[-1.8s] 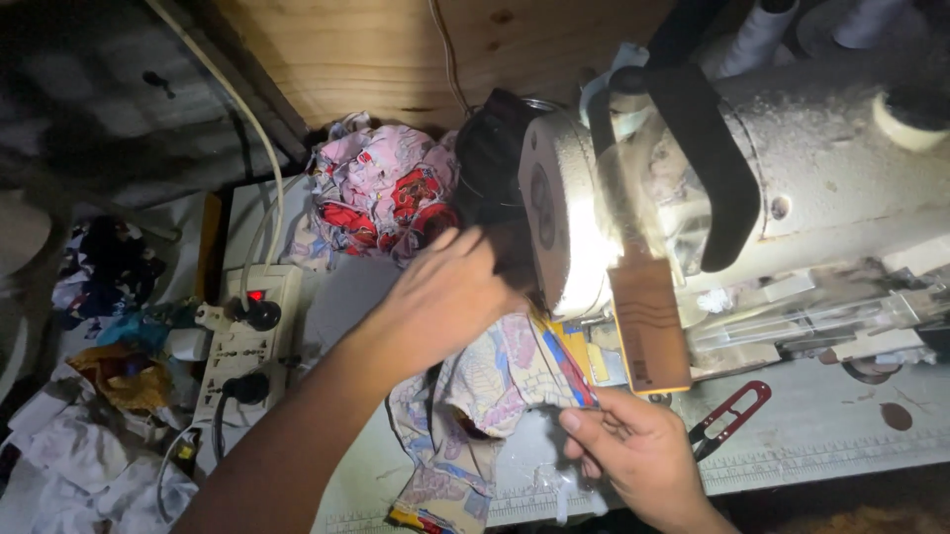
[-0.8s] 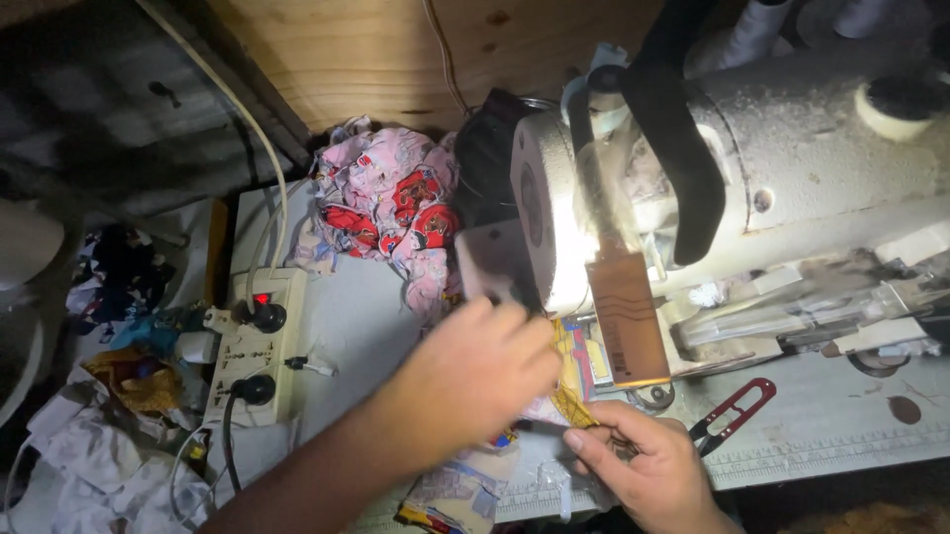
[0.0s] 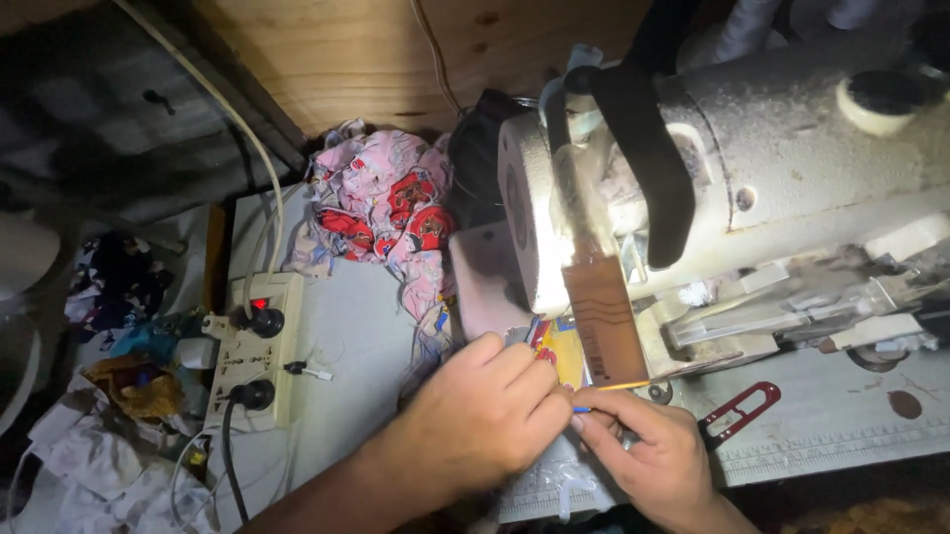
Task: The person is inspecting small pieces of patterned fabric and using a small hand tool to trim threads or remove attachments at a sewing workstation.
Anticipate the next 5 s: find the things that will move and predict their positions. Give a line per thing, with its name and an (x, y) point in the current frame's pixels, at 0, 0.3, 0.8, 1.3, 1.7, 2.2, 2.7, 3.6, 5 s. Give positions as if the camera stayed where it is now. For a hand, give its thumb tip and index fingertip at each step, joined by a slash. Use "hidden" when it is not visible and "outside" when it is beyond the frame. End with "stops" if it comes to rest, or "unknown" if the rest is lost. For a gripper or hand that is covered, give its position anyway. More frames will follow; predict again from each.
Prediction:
yellow cartoon-print fabric garment: (520, 389) (525, 379) (497, 400) (506, 415) (483, 409) (474, 413) (459, 413) (479, 438) (522, 434)
red thread snips: (736, 415) (736, 415) (736, 415) (736, 415) (727, 419) (559, 369) (535, 417) (590, 464) (627, 478)
left hand: (567, 395)/(540, 412) (565, 383)/(538, 401) (487, 291)/(493, 281) (516, 286)/(510, 278) (449, 312)/(445, 321) (467, 354)/(459, 373) (453, 388)/(454, 401) (528, 467)/(505, 434) (533, 431)/(546, 424)
right hand: (580, 416)/(573, 401) (584, 402)/(576, 385) (759, 475)/(755, 428) outside/(946, 437) (728, 440)/(704, 410) (550, 376)/(556, 336) (496, 426)/(511, 366) (565, 475)/(570, 443) (586, 456)/(582, 427)

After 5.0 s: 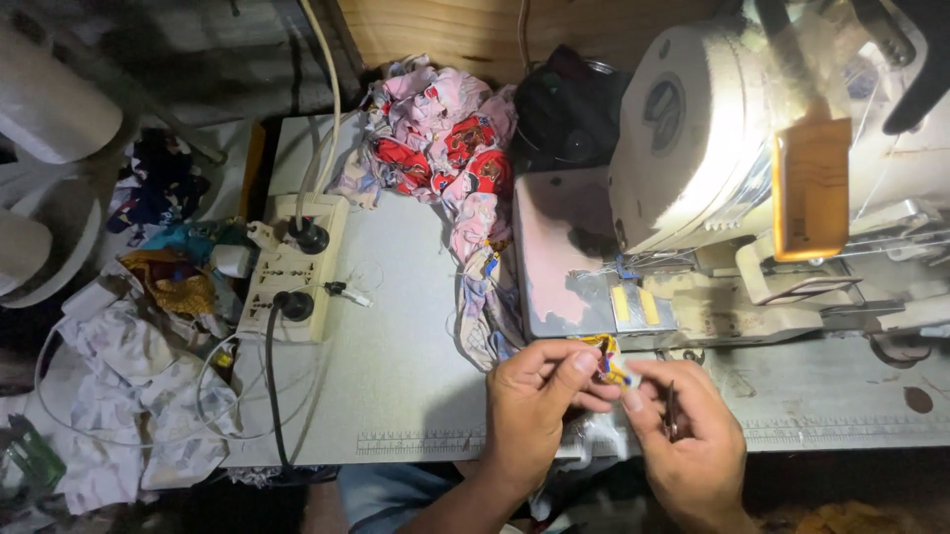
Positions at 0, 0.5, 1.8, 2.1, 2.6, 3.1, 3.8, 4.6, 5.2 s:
yellow cartoon-print fabric garment: (572, 363) (572, 362) (461, 448) (463, 371) (453, 388) (488, 416) (480, 408) (495, 410) (522, 400)
red thread snips: (671, 412) (654, 395) (748, 385) stops
left hand: (591, 356)/(600, 354) (609, 378)/(613, 378) (372, 344)/(378, 350) (531, 381)/(563, 376) (619, 478)/(575, 437) (511, 398)/(492, 397) (524, 434)/(540, 406) (504, 463)/(536, 438) (541, 265)/(508, 289)
right hand: (631, 391)/(628, 366) (636, 394)/(656, 374) (675, 497)/(663, 487) (614, 419)/(614, 413) (597, 445)/(602, 440) (597, 424)/(578, 414) (621, 456)/(602, 431) (598, 476)/(590, 440) (588, 387)/(579, 412)

